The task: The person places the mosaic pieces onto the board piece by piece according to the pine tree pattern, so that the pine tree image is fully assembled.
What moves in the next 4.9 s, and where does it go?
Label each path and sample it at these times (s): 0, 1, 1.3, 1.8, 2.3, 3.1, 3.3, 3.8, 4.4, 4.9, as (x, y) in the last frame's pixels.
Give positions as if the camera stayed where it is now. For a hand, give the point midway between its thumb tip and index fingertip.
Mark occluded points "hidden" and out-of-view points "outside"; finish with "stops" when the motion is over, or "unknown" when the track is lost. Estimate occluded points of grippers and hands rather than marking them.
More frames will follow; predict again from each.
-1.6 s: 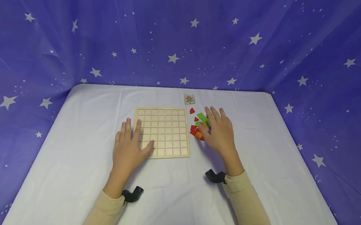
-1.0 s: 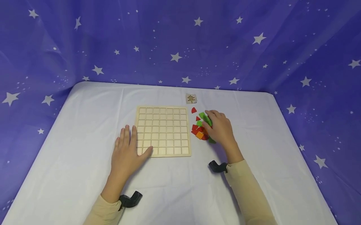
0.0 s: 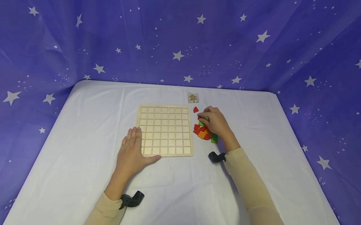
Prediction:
small red triangle tile: (199, 118) (199, 116) (197, 114) (188, 106) (176, 105) (169, 104) (168, 105) stops
right hand: (198, 118) (198, 117) (196, 113) (187, 107) (175, 105) (167, 105) (166, 106) (164, 108) stops

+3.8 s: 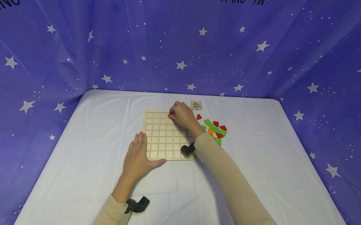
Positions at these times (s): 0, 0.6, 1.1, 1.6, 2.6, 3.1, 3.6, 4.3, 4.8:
right hand: (168, 116) (167, 116) (167, 117) (167, 117) (168, 115) (182, 116) (195, 115) stops

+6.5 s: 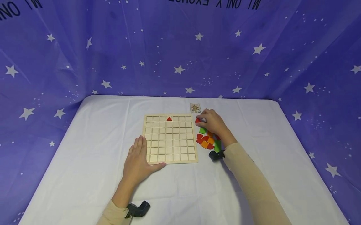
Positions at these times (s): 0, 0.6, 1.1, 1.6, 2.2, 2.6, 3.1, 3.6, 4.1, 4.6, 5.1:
red quarter-circle tile: (197, 121) (198, 121) (197, 122) (197, 123) (197, 123) (197, 123) (195, 121) (181, 118) (170, 120) (165, 123) (164, 123)
right hand: (195, 121) (196, 123) (196, 122) (197, 124) (196, 122) (196, 124) (194, 122) (180, 119) (169, 122) (164, 124) (163, 123)

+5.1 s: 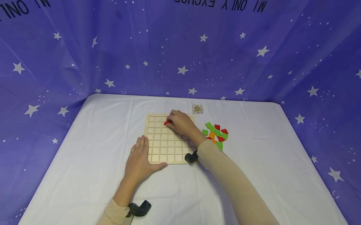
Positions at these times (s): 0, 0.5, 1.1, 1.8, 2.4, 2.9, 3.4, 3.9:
right hand: (165, 123) (163, 125) (162, 126) (162, 126) (178, 124) (203, 129) (220, 134) (221, 138)

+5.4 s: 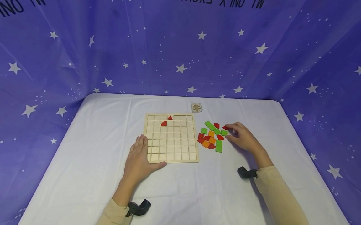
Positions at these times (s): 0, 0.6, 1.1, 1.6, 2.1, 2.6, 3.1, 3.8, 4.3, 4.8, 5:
green square tile: (225, 133) (224, 133) (225, 132) (212, 120) (189, 123) (173, 124) (170, 125) stops
right hand: (225, 132) (224, 134) (224, 133) (212, 121) (188, 123) (172, 124) (169, 126) stops

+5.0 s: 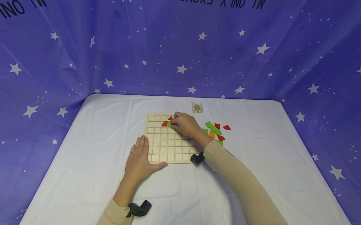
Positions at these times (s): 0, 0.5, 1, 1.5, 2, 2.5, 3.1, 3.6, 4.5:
right hand: (169, 126) (174, 123) (194, 122) (217, 124) (228, 131) (228, 130) (227, 128) (225, 128) (224, 126)

